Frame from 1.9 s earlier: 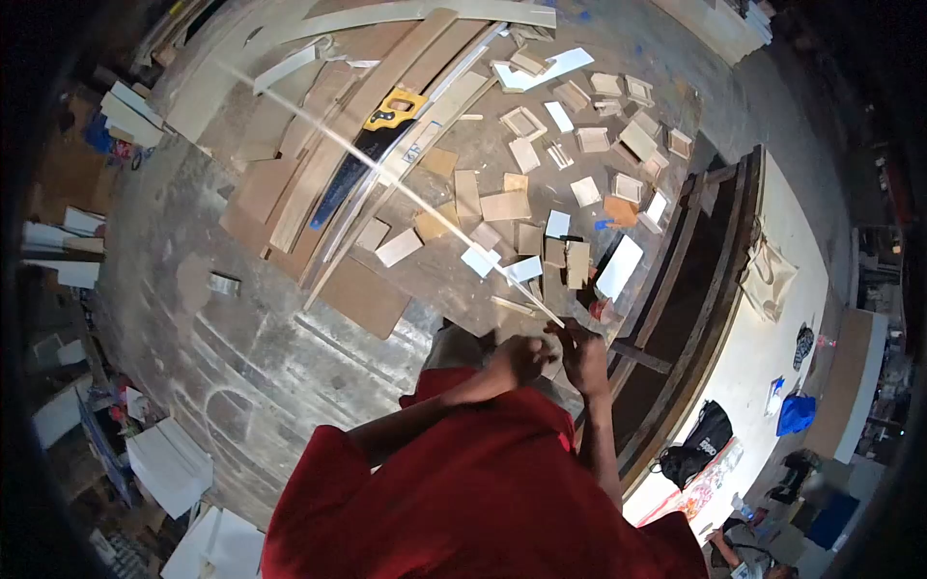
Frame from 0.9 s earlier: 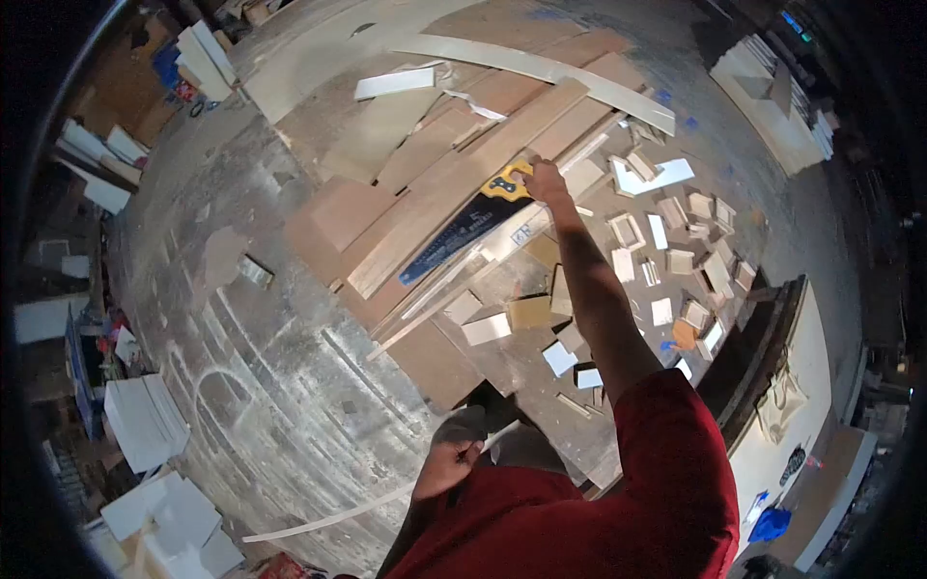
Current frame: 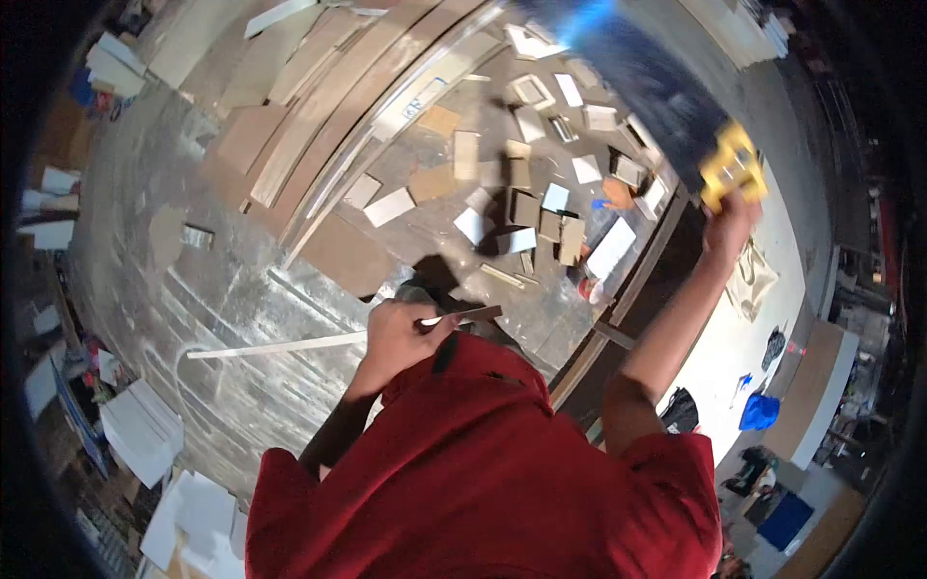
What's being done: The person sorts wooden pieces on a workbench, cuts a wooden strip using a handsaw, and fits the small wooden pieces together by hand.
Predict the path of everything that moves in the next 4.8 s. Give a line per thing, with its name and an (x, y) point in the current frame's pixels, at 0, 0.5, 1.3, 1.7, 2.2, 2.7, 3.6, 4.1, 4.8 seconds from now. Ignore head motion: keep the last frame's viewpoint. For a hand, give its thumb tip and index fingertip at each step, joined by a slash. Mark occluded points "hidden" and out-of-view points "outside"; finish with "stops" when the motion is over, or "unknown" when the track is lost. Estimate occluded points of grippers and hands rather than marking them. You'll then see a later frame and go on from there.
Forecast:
long thin wooden strip: (340, 340) (454, 319) (501, 312) (501, 300) (508, 314) (506, 312) (537, 326) (537, 324) (529, 321)
yellow-handled handsaw: (669, 104) (764, 422) (610, 346) (591, 340) (594, 343) (601, 348) (617, 367) (612, 378) (597, 363)
dark pencil: (439, 318) (561, 342) (581, 348) (581, 354) hidden hidden hidden hidden (583, 357)
left hand: (454, 319)/(425, 331) (569, 353)/(549, 346) (586, 355)/(571, 345) (587, 357)/(580, 338) (590, 359)/(586, 336) (592, 364)/(590, 343) (597, 362)/(609, 341) (588, 357)/(600, 336) (583, 362)/(589, 360)
right hand: (728, 180)/(728, 171) (716, 456)/(715, 448) (609, 359)/(613, 358) (590, 356)/(599, 353) (594, 359)/(602, 359) (600, 363)/(609, 365) (627, 382)/(623, 382) (622, 398)/(624, 392) (604, 371)/(607, 374)

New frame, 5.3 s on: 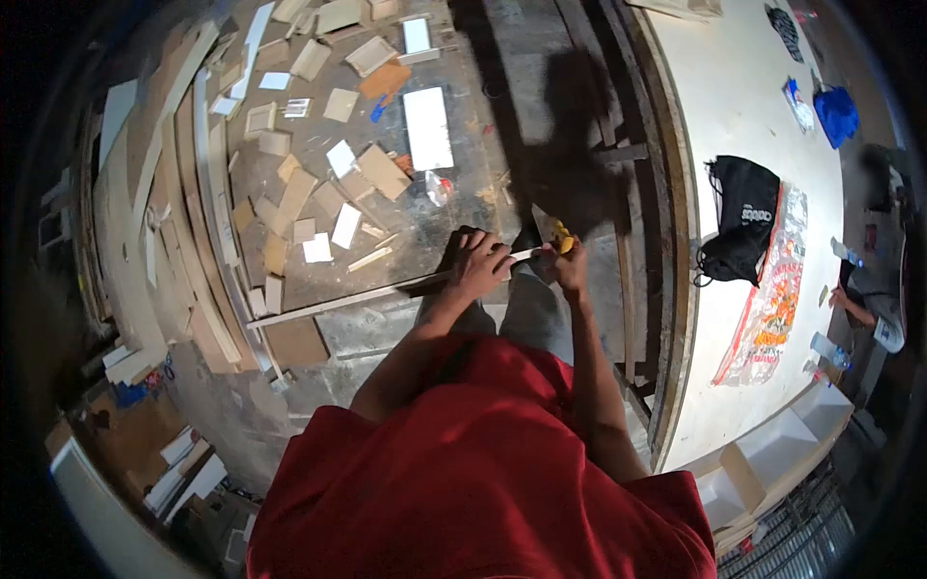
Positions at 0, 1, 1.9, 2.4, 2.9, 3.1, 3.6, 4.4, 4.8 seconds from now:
long thin wooden strip: (391, 289) (376, 289) (379, 290) (375, 289) stops
yellow-handled handsaw: (553, 230) (556, 231) (527, 277) (512, 276) (507, 271) (506, 271) (506, 266) (493, 264) (496, 266)
left hand: (513, 261)/(507, 253) (501, 258)/(492, 224) (503, 255)/(488, 223) (497, 251)/(487, 224) (499, 250)/(482, 218) (498, 250)/(479, 219) (482, 231)/(467, 213) (481, 229)/(464, 208) (479, 226)/(463, 205)
right hand: (543, 245)/(552, 244) (556, 238)/(559, 245) (529, 320)/(529, 330) (510, 325)/(518, 334) (507, 320)/(518, 332) (507, 320)/(516, 331) (508, 315)/(520, 325) (501, 314)/(507, 314) (502, 312)/(509, 317)

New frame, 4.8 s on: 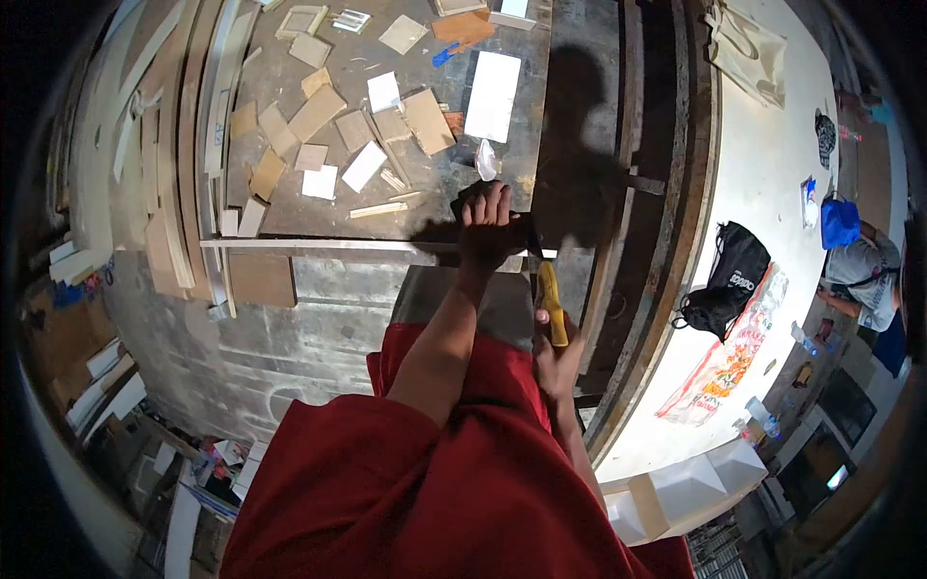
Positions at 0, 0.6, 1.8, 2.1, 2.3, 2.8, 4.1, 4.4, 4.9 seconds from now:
yellow-handled handsaw: (543, 266) (542, 264) (541, 270) (549, 268) (548, 269) (551, 268) (553, 275) stops
right hand: (539, 316)/(540, 321) (544, 312)/(541, 322) (544, 323)/(544, 330) (556, 308)/(555, 319) (555, 315)/(551, 319) (549, 319)/(549, 319) (546, 342)/(551, 336) (547, 349)/(552, 341) (543, 353)/(549, 342)

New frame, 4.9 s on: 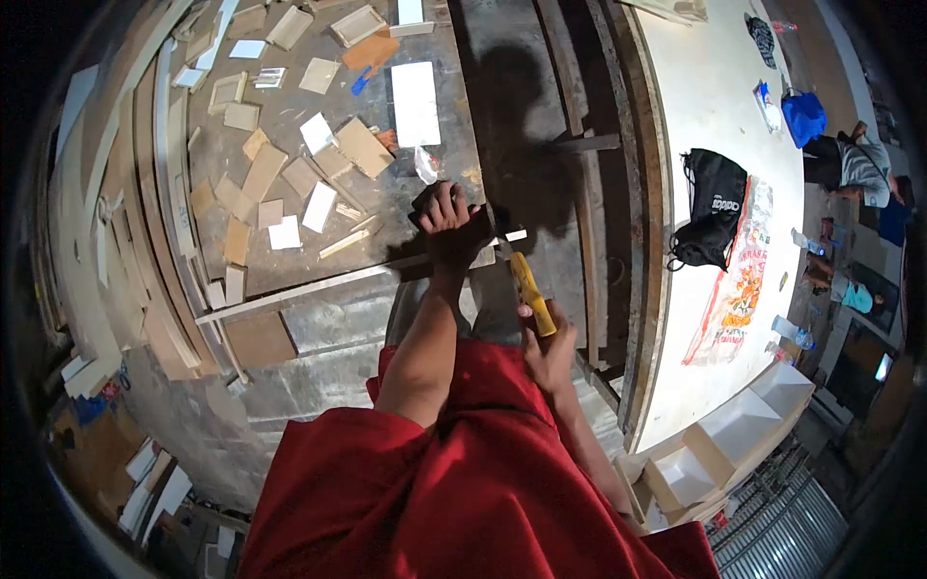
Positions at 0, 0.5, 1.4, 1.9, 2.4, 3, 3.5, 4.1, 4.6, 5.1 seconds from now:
yellow-handled handsaw: (514, 258) (515, 246) (556, 256) (568, 269) (568, 258) (581, 276) (524, 271) (516, 270) stops
left hand: (475, 208)/(456, 187) (484, 208)/(460, 187) (470, 208)/(457, 189) (467, 229)/(453, 208) (484, 224)/(468, 200) (489, 223)/(477, 195) (493, 218)/(473, 194) (490, 214)/(469, 192) stops
right hand: (529, 330)/(532, 318) (525, 304)/(531, 285) (564, 287)/(557, 295) (573, 296)/(565, 307) (572, 298)/(569, 302) (583, 327)/(580, 330) (537, 345)/(538, 341) (529, 348)/(528, 336) stops

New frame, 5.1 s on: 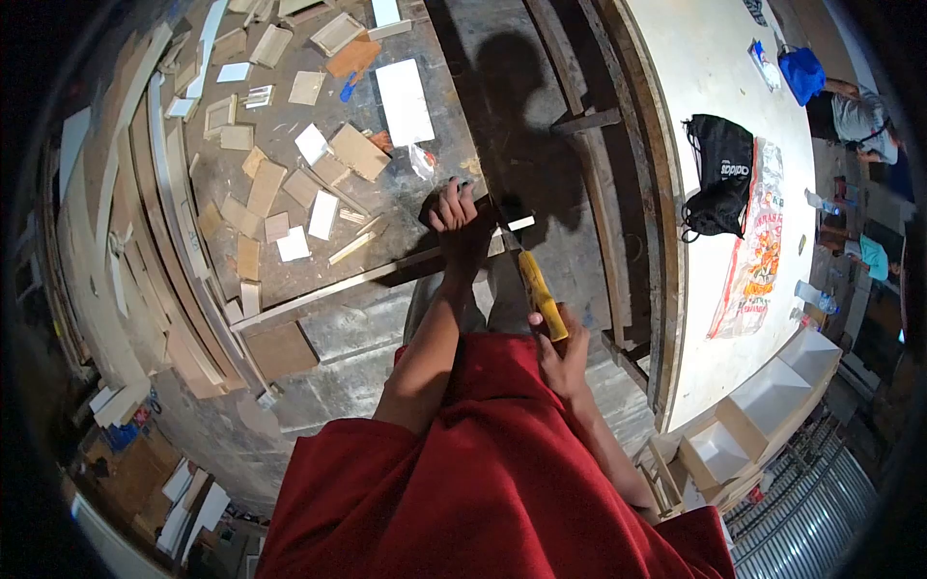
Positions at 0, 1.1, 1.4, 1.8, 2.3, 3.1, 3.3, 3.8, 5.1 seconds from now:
yellow-handled handsaw: (521, 253) (518, 244) (515, 243) (524, 241) (524, 245) (525, 238) (523, 239) (514, 235) (511, 234)
right hand: (538, 328)/(539, 320) (526, 307)/(536, 315) (517, 297)/(526, 305) (536, 291)/(540, 310) (536, 302)/(544, 315) (532, 292)/(537, 300) (530, 291)/(534, 304) (521, 282)/(529, 291) (519, 281)/(528, 292)

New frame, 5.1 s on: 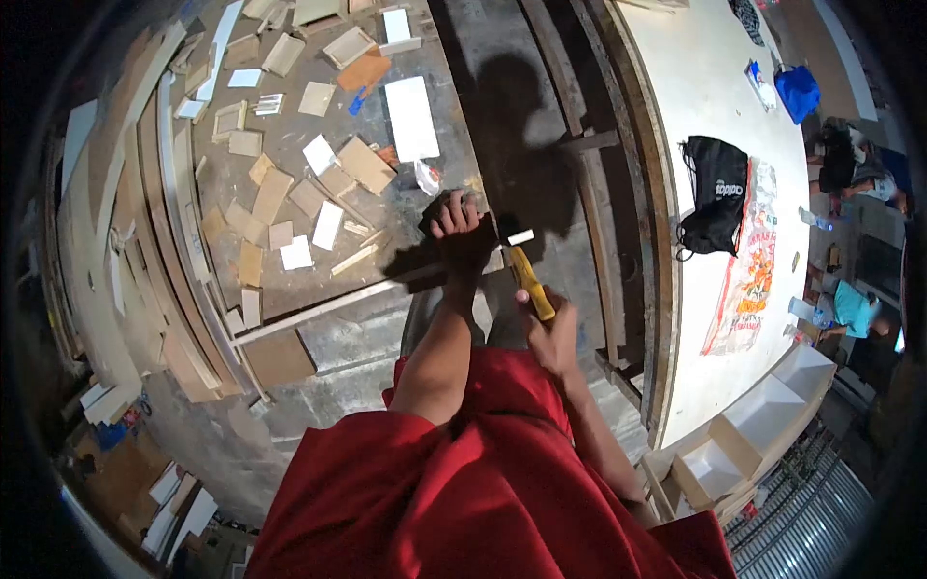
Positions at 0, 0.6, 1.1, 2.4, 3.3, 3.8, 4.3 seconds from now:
long thin wooden strip: (380, 287) (382, 287) (380, 288) (383, 288) (387, 283) (382, 292) (372, 318)
yellow-handled handsaw: (513, 250) (512, 253) (512, 251) (522, 250) (532, 227) (578, 225) (609, 219)
short pale wooden piece: hidden hidden hidden hidden hidden (555, 243) (584, 259)
left hand: (480, 212)/(466, 195) (481, 210)/(469, 196) (484, 214)/(468, 199) (485, 213)/(470, 199) (481, 217)/(470, 196) (478, 217)/(470, 200) (576, 269)/(570, 252)
right hand: (520, 296)/(528, 306) (520, 302)/(531, 313) (521, 306)/(529, 311) (532, 289)/(534, 297) (525, 233)/(533, 241) (566, 243)/(576, 252) (586, 262)/(603, 256)

